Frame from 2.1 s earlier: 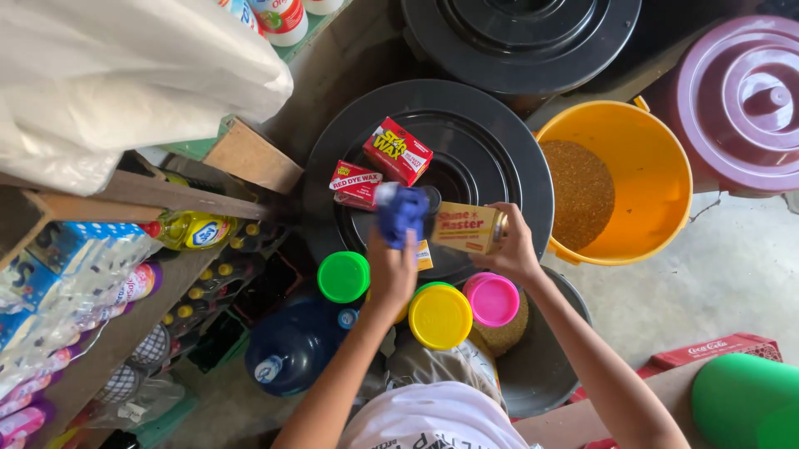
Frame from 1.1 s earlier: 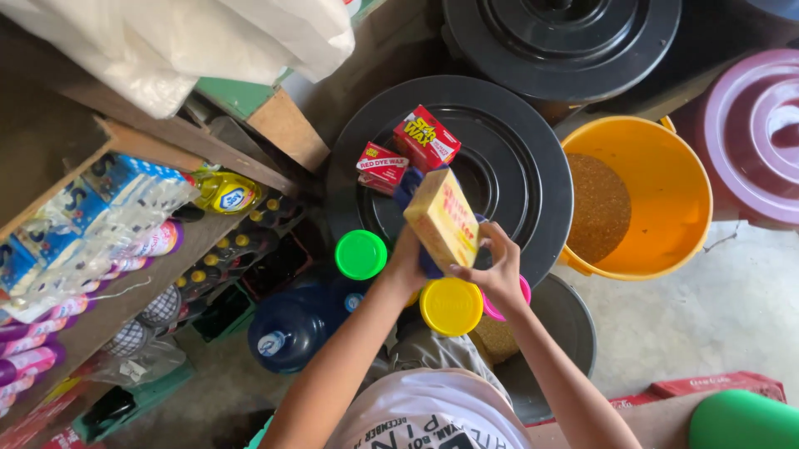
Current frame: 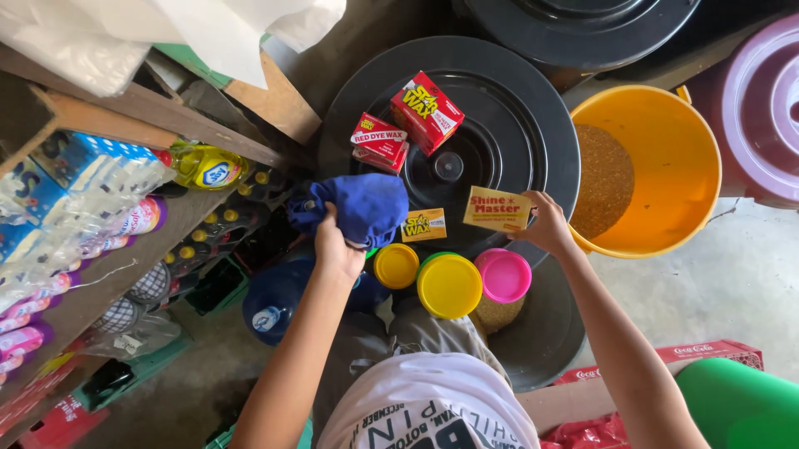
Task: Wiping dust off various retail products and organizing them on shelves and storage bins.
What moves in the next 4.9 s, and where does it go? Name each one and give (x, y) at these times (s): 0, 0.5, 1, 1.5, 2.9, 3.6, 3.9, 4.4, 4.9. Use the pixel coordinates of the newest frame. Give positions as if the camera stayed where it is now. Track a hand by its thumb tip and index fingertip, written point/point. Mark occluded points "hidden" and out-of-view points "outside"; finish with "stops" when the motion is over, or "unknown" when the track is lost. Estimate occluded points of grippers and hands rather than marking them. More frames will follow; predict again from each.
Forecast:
blue cloth: (352, 207) (378, 231) (420, 202) (408, 190) (409, 218) (365, 229) (347, 242) (315, 258) (350, 273)
small yellow Star Wax box: (423, 224) (423, 224) hidden hidden (441, 175) (444, 189) (440, 187) (415, 192) (421, 197)
left hand: (328, 200)/(352, 190) (357, 219)/(375, 214) (433, 219)/(397, 183) (430, 225)/(428, 192) (403, 201)/(416, 207) (361, 227)/(356, 211) (334, 239)/(341, 229) (303, 257)/(305, 245) (343, 268)/(343, 257)
right hand: (509, 232)/(521, 192) (430, 240)/(425, 202) (441, 217)/(431, 202) (422, 230)/(434, 189) (432, 216)/(458, 177) (438, 221)/(458, 187) (438, 211)/(455, 183) (420, 209)/(428, 182) (449, 248)/(468, 242)

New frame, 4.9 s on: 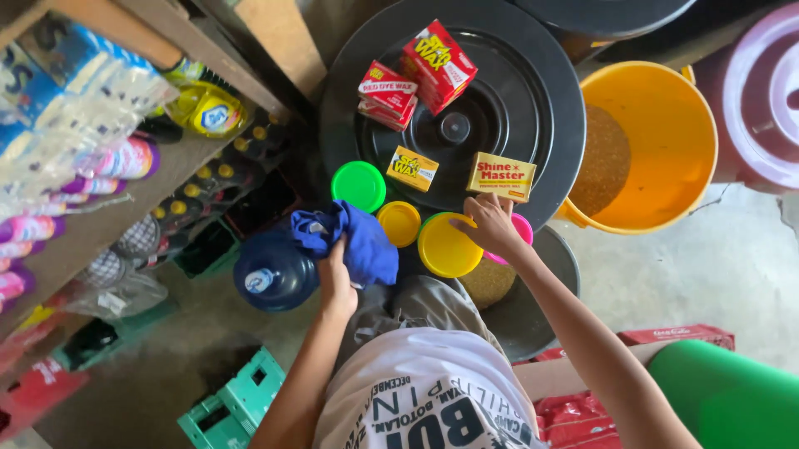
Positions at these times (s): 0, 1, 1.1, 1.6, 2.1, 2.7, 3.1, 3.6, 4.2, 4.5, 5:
blue cloth: (350, 242) (458, 290) (456, 273) (484, 230) (478, 174) (415, 197) (402, 228) (473, 234) (501, 159) (540, 134) (429, 137)
large yellow-lidded tub: (449, 244) (481, 264) (494, 266) (530, 184) (566, 139) stops
large green-lidded tub: hidden hidden hidden (493, 254) (493, 254) (493, 254) (467, 259) (485, 195) (505, 213) (519, 203) (513, 170)
left hand: (343, 236)/(343, 225) (454, 320)/(460, 288) (445, 299)/(456, 289) (479, 195)/(504, 191) (486, 165)/(484, 160) (418, 186)/(422, 182) (398, 230)/(406, 222) (467, 264)/(490, 235) (502, 201)/(518, 155) (539, 151)/(552, 125) (450, 139)/(479, 134)
right hand: (451, 223)/(470, 217) (488, 280)/(486, 260) (517, 271)/(508, 249) (563, 194)/(555, 186) (595, 140)/(582, 153) (477, 249)/(501, 201) (458, 253)/(469, 226) (484, 220)/(491, 189) (539, 168)/(535, 149) (563, 166)/(546, 146) (560, 168)/(532, 147)

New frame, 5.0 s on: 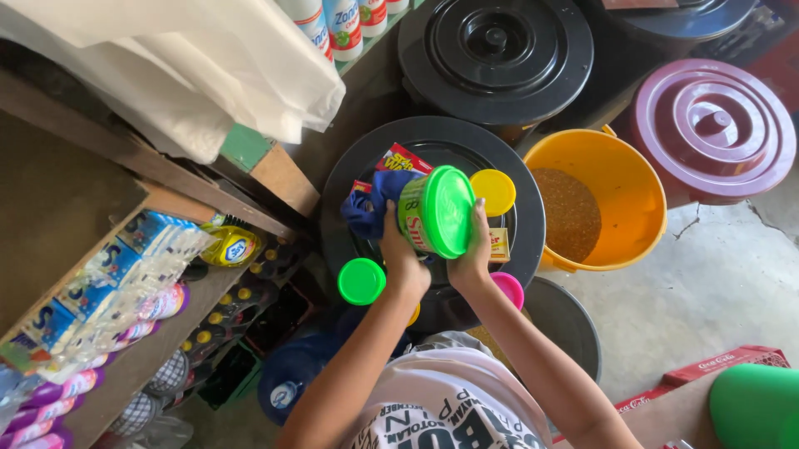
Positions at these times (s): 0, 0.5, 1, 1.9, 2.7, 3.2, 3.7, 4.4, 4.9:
blue cloth: (376, 205) (413, 202) (387, 226) (297, 298) (374, 317) (391, 276) (418, 293) (379, 263) (383, 263)
large green-lidded tub: (439, 212) (458, 204) (485, 179) (474, 183) stops
small orange-yellow tub: (411, 312) (411, 312) (411, 312) (411, 312) (394, 297) (408, 286) (436, 269) (417, 262) (418, 278)
left hand: (391, 202)/(414, 194) (400, 187)/(407, 183) (370, 215)/(393, 206) (275, 299)/(295, 277) (381, 317)/(376, 310) (376, 287)/(377, 269) (418, 302)/(415, 274) (396, 257)/(392, 255) (395, 258)/(408, 256)
right hand: (482, 203)/(460, 193) (490, 202)/(466, 192) (513, 165)/(501, 169) (419, 250)/(428, 223) (391, 314)/(412, 276) (409, 284)/(416, 267) (445, 255)/(426, 253) (437, 240)/(415, 244) (432, 261)/(418, 265)

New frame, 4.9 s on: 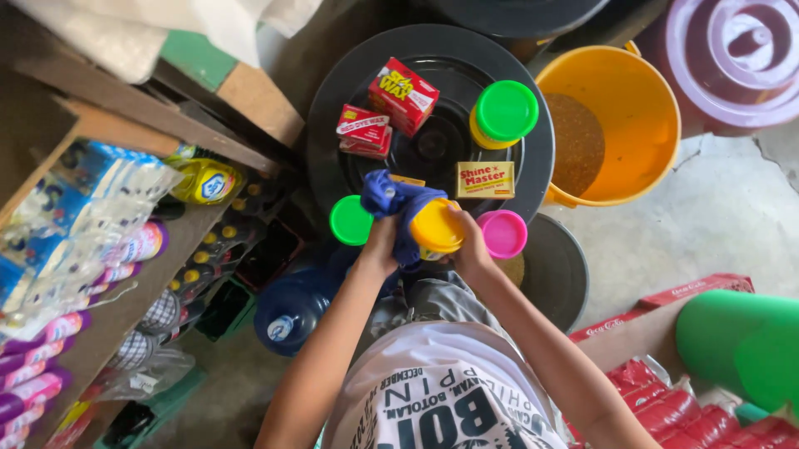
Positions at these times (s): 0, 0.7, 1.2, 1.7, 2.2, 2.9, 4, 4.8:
blue cloth: (397, 210) (390, 241) (358, 255) (394, 233) (475, 241) (458, 265) (458, 219) (522, 187)
small orange-yellow tub: (437, 228) (450, 220) (539, 190) (539, 205) (550, 179) stops
pink tub: (502, 233) (502, 233) (502, 233) (502, 233) (502, 233) (502, 233) (524, 238) (509, 213)
left hand: (410, 204)/(424, 203) (406, 237)/(409, 231) (361, 249)/(372, 243) (399, 243)/(402, 238) (478, 259)/(474, 219) (456, 263)/(464, 227) (452, 224)/(442, 197) (515, 234)/(542, 184)
right hand: (453, 210)/(436, 213) (466, 211)/(456, 207) (557, 196)/(550, 200) (554, 209)/(579, 213) (474, 203)/(461, 184) (462, 231)/(446, 231) (493, 247)/(540, 236) (474, 228)/(512, 183)

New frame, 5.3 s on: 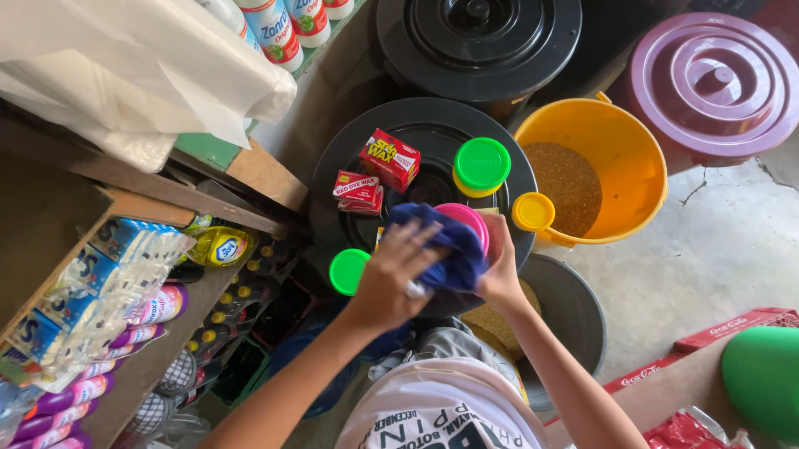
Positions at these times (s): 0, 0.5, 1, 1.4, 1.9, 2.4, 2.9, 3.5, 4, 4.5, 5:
blue cloth: (439, 247) (442, 229) (395, 266) (379, 284) (403, 298) (470, 229) (434, 199) (370, 209) (361, 240) (326, 256) (290, 300)
pink tub: (461, 231) (446, 234) (435, 237) (432, 287) (426, 289) (426, 289) (426, 289) (426, 289) (426, 289) (426, 289) hidden
pink tub: hidden (487, 266) (487, 266) (487, 266) (481, 270) (469, 271) (439, 274) (401, 281) (398, 273) (428, 278) (405, 286)
left hand: (432, 286)/(446, 247) (454, 281)/(472, 244) (381, 260)/(397, 250) (359, 282)/(368, 274) (393, 289)/(394, 284) (477, 264)/(483, 228) (435, 221)/(428, 196) (350, 206)/(385, 197) (355, 235)/(374, 221) (303, 255)/(308, 242) (268, 300)/(275, 288)
right hand: (444, 276)/(469, 215) (464, 235)/(443, 224) (417, 264)/(455, 224) (421, 307)/(444, 277) (464, 292)/(498, 251) (449, 261)/(471, 220) (416, 263)/(487, 174) (412, 272)/(412, 202) (389, 266)/(423, 241) (425, 290)/(452, 250) (413, 309)/(431, 250)

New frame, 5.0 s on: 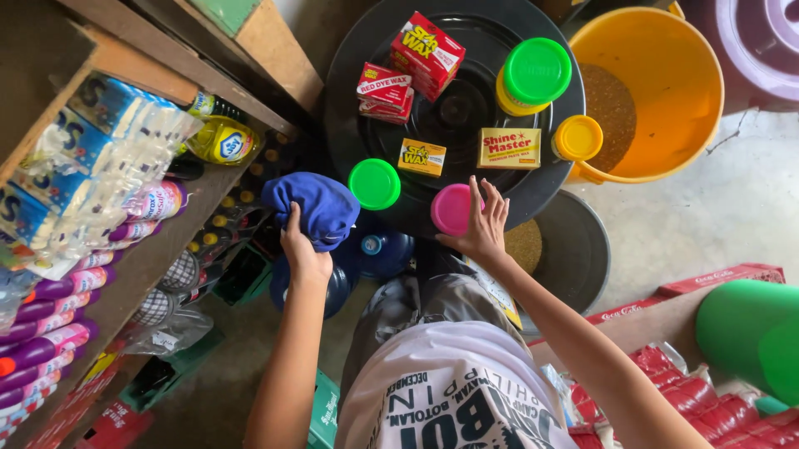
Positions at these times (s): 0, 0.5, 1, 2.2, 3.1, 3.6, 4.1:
blue cloth: (313, 208) (310, 213) (357, 164) (315, 227) (340, 187) (345, 198) (348, 224)
small green tub: (373, 183) (368, 182) hidden (348, 139) (335, 146) stops
small green tub: hidden hidden hidden (382, 192) (371, 210) (367, 201) (362, 189)
left hand: (290, 204)/(296, 193) (298, 211)/(294, 207) (386, 196)/(378, 178) (296, 235)/(304, 221) (346, 203)/(330, 184) (364, 221)/(363, 192) (333, 214)/(350, 198)
right hand: (440, 238)/(475, 178) (369, 204)/(383, 153) (367, 196)/(390, 123) (353, 165)/(365, 133) (364, 232)/(372, 154) (367, 248)/(343, 167) (357, 227)/(364, 146)

